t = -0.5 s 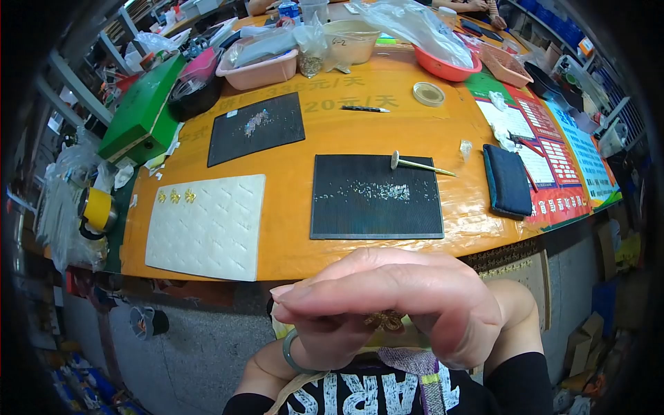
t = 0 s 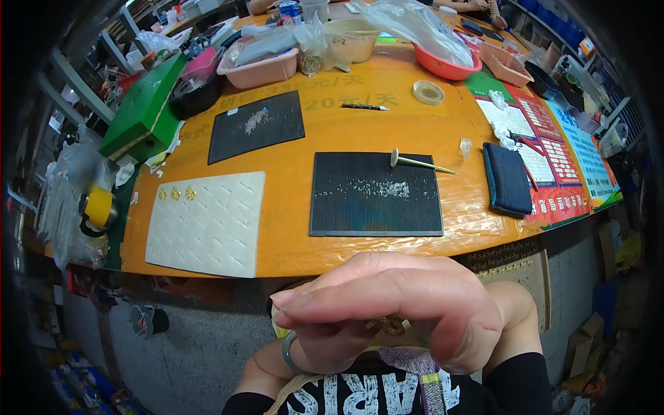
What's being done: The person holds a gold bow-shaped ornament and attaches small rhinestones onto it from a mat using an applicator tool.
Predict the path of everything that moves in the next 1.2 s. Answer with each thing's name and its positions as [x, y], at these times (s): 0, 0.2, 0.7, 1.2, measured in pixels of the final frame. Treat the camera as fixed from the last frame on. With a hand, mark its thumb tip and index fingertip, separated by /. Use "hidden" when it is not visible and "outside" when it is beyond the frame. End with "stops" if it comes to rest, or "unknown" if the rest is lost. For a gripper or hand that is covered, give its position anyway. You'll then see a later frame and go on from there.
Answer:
gold bow-shaped ornament: [386, 324] [385, 321] [396, 328] [379, 289]
left hand: [368, 308]/[370, 280] [368, 303]/[368, 276] [364, 287]/[362, 259] [372, 283]/[368, 264]
right hand: [519, 317]/[300, 301] [517, 317]/[302, 298] [486, 316]/[328, 303] [426, 319]/[393, 248]

